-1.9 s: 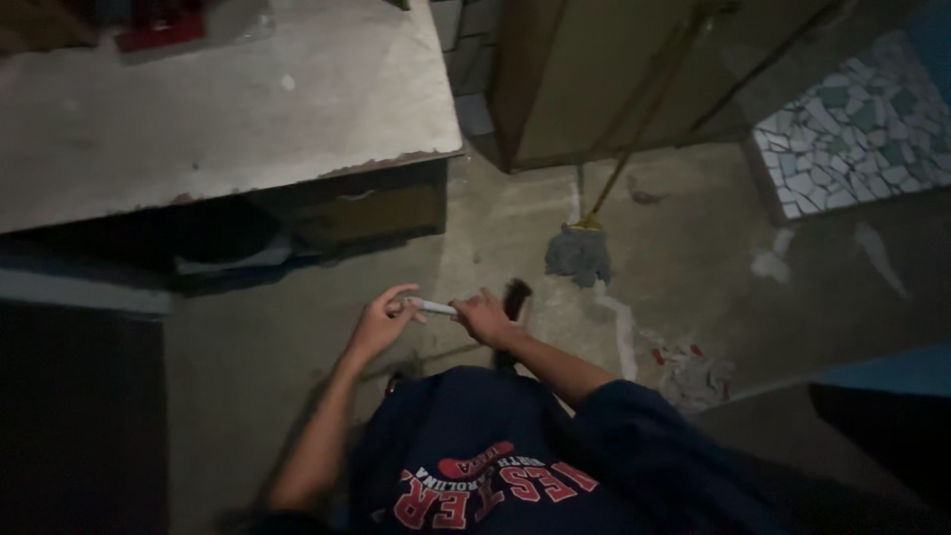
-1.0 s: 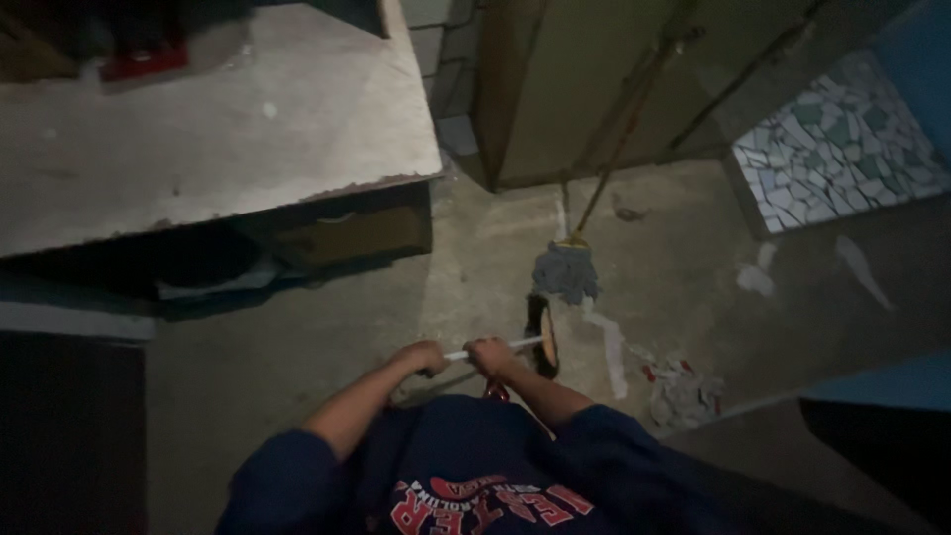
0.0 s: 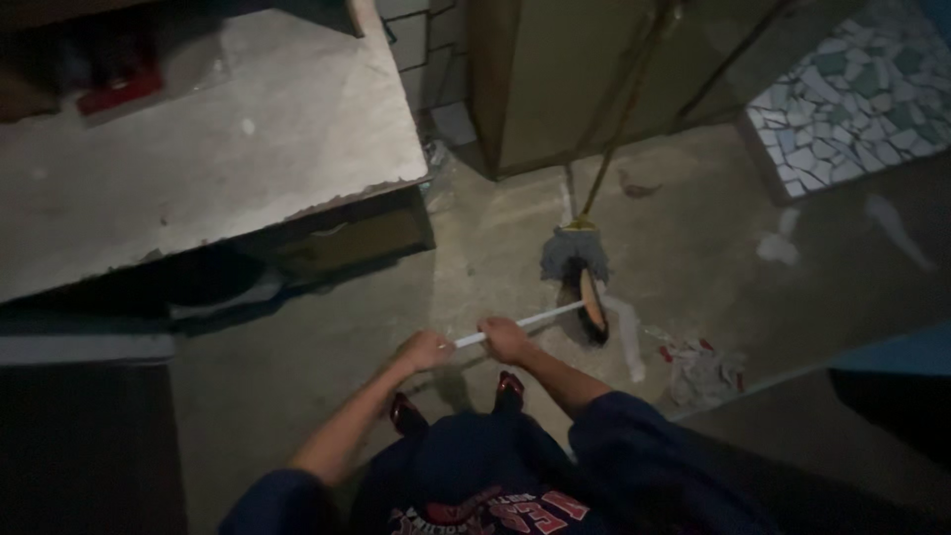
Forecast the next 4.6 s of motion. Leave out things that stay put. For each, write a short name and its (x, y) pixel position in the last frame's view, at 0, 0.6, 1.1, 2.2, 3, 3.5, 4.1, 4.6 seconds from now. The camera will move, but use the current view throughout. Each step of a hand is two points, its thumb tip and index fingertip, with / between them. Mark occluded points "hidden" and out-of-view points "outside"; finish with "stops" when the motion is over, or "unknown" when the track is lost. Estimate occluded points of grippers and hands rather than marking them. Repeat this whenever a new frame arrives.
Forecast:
white-handled broom with black bristles: (528, 321) (476, 344) (484, 331) (509, 318) (444, 296) (536, 214) (504, 264) (379, 341)
left hand: (452, 351)/(451, 349) (410, 365)/(404, 366) (430, 352)/(418, 340) (443, 330)/(440, 326) (380, 316)/(387, 309) (515, 262)/(512, 253) (467, 322)/(472, 325) (357, 361)/(354, 385)
right hand: (482, 340)/(482, 333) (438, 362)/(436, 355) (449, 348)/(449, 342) (476, 329)/(474, 321) (434, 308)/(427, 305) (533, 239)/(522, 229) (491, 301)/(487, 299) (380, 366)/(373, 361)

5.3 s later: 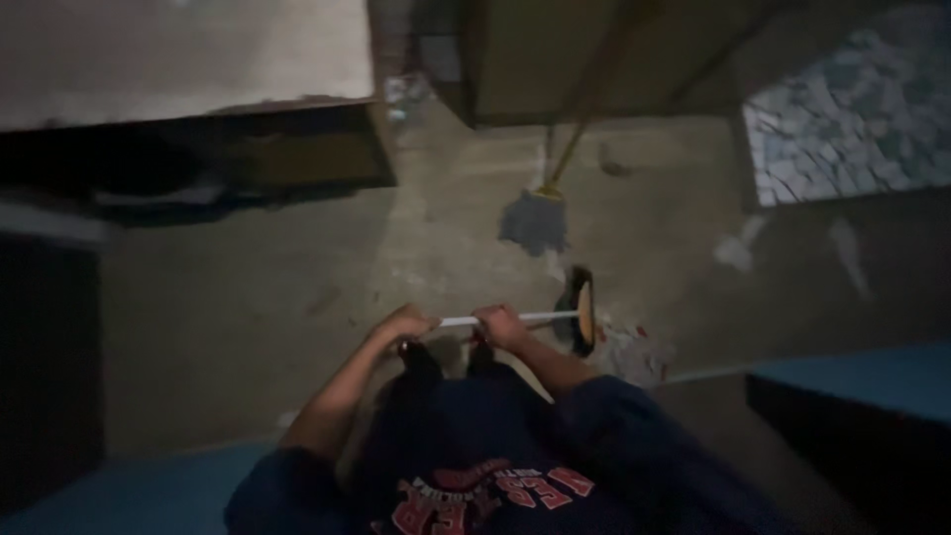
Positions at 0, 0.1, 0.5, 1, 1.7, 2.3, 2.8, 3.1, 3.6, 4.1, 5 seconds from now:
white-handled broom with black bristles: (526, 317) (558, 315) (559, 317) (401, 279) (549, 308) (345, 284) (375, 300) (501, 324) (479, 307) (336, 291) (513, 348)
left hand: (440, 318)/(422, 327) (479, 318)/(462, 329) (484, 318)/(479, 319) (387, 299)/(366, 310) (484, 297)/(486, 295) (263, 271)/(269, 292) (305, 254)/(308, 262) (440, 301)/(444, 298) (421, 292)/(413, 300) (352, 295)/(348, 290) (436, 319)/(436, 312)
right hand: (478, 329)/(476, 324) (509, 322)/(507, 312) (513, 320)/(515, 307) (393, 302)/(386, 297) (515, 314)/(516, 304) (325, 291)/(326, 284) (367, 299)/(362, 285) (476, 323)/(476, 317) (455, 306)/(456, 298) (358, 308)/(358, 299) (466, 340)/(474, 338)

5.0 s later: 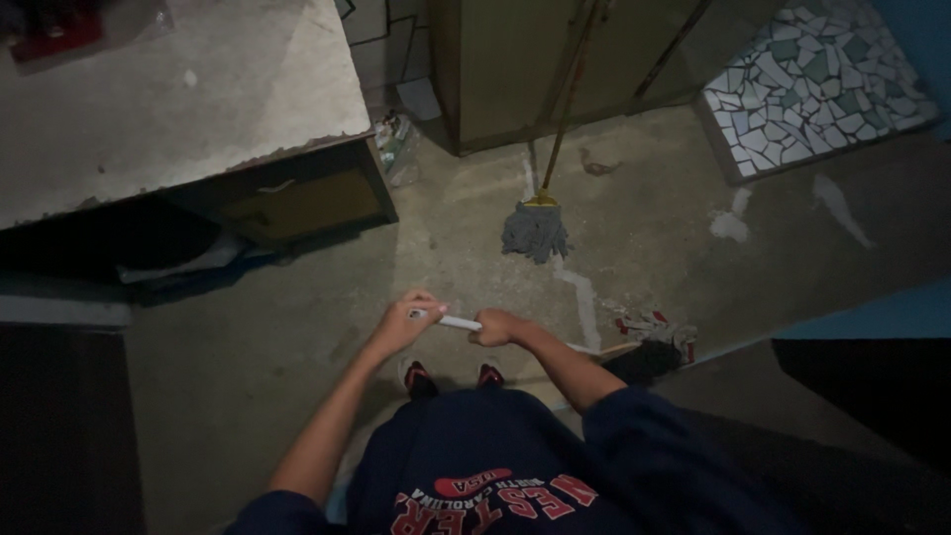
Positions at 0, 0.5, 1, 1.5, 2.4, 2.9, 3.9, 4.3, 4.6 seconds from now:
white-handled broom with black bristles: (520, 336) (457, 314) (432, 326) (548, 304) (216, 342) (414, 339) (441, 320) (270, 324) (213, 340)
left hand: (443, 310)/(443, 305) (448, 295)/(437, 306) (413, 295)/(413, 318) (483, 304)/(484, 315) (229, 332)/(223, 348) (342, 282)/(346, 303) (370, 310)/(373, 316) (241, 326)/(242, 358) (224, 308)/(217, 340)
right hand: (475, 339)/(483, 337) (434, 323)/(431, 312) (405, 343)/(407, 328) (509, 315)/(513, 303) (250, 377)/(253, 361) (395, 347)/(405, 324) (409, 323)/(409, 314) (269, 351)/(275, 348) (249, 356)/(260, 349)

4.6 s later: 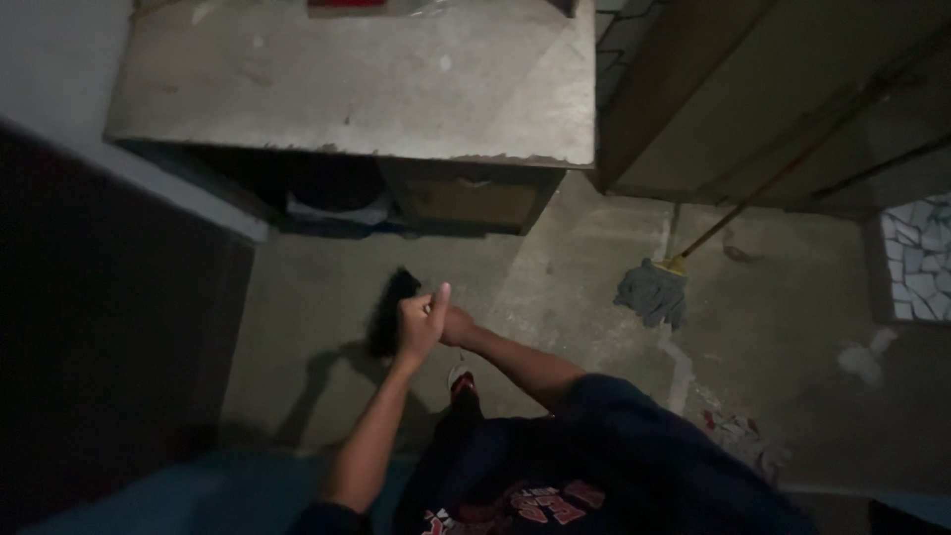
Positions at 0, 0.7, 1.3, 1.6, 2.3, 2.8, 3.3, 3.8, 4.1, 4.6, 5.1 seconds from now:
white-handled broom with black bristles: (407, 309) (676, 319) (607, 295) (659, 304) (581, 323) (432, 293) (555, 296) (597, 302) (637, 247) (628, 266) (507, 304)
left hand: (447, 292)/(427, 317) (595, 295)/(589, 313) (625, 286)/(606, 305) (605, 266)/(604, 286) (551, 300)/(542, 310) (408, 270)/(401, 295) (484, 287)/(483, 307) (551, 282)/(545, 302) (600, 253)/(598, 271) (577, 274)/(571, 296) (462, 309)/(455, 337)
right hand: (419, 328)/(426, 323) (631, 326)/(629, 320) (590, 310)/(587, 309) (630, 307)/(628, 297) (561, 327)/(557, 321) (435, 302)/(421, 293) (529, 306)/(529, 300) (580, 309)/(570, 302) (619, 267)/(612, 254) (600, 283)/(593, 271) (485, 322)/(475, 312)

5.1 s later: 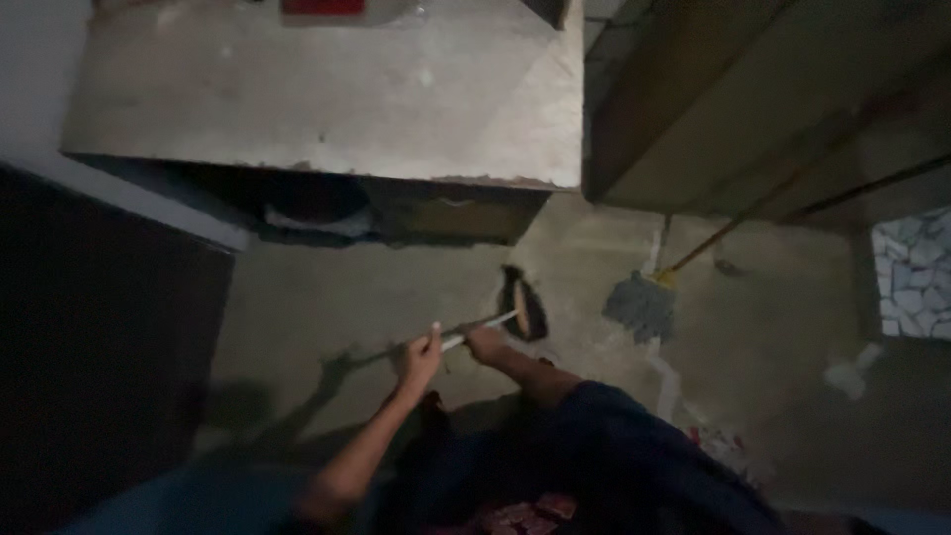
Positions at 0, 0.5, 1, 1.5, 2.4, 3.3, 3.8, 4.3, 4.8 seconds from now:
white-handled broom with black bristles: (484, 325) (409, 338) (637, 384) (679, 400) (538, 376) (774, 398) (680, 399) (568, 377) (692, 375)
left hand: (437, 331)/(429, 359) (370, 335)/(370, 362) (549, 331)/(541, 367) (636, 366)/(624, 392) (507, 330)/(512, 360) (718, 354)/(713, 376) (633, 354)/(624, 374) (546, 330)/(548, 356) (637, 324)/(637, 342)
right hand: (462, 343)/(453, 332) (402, 357)/(403, 346) (593, 381)/(590, 376) (649, 398)/(644, 394) (516, 373)/(511, 360) (732, 393)/(731, 386) (646, 394)/(642, 379) (548, 370)/(545, 358) (673, 374)/(661, 364)

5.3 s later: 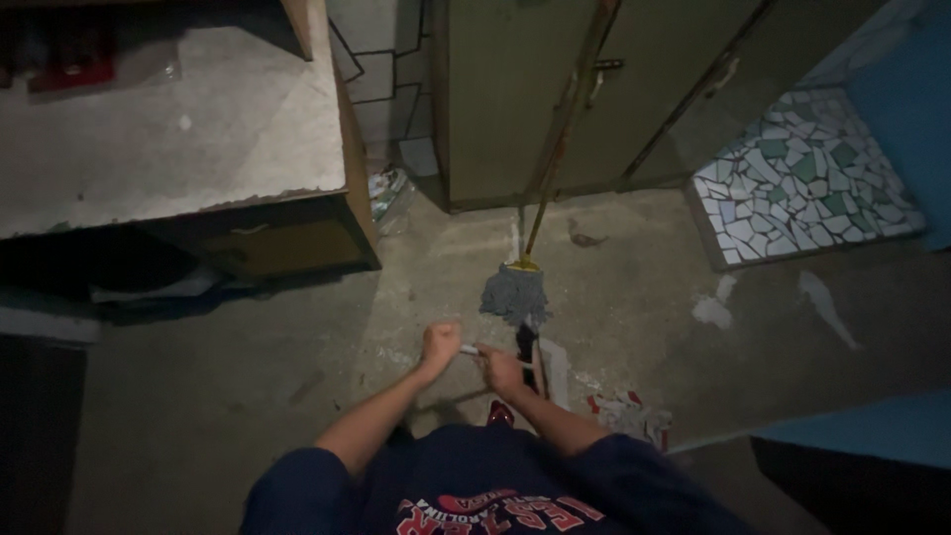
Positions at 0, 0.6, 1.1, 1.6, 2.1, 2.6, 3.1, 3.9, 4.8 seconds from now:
white-handled broom with black bristles: (499, 357) (408, 371) (442, 354) (553, 351) (568, 357) (538, 369) (419, 396) (316, 389) (580, 366)
left hand: (461, 323)/(453, 337) (367, 344)/(359, 366) (411, 297)/(408, 323) (484, 357)/(480, 346) (519, 370)/(518, 350) (499, 367)/(500, 354) (371, 413)/(371, 388) (240, 387)/(243, 370) (535, 373)/(530, 364)
right hand: (473, 359)/(472, 345) (382, 380)/(381, 372) (427, 359)/(427, 352) (518, 356)/(519, 352) (547, 365)/(544, 356) (521, 374)/(520, 359) (411, 402)/(412, 387) (323, 393)/(327, 388) (561, 373)/(561, 360)

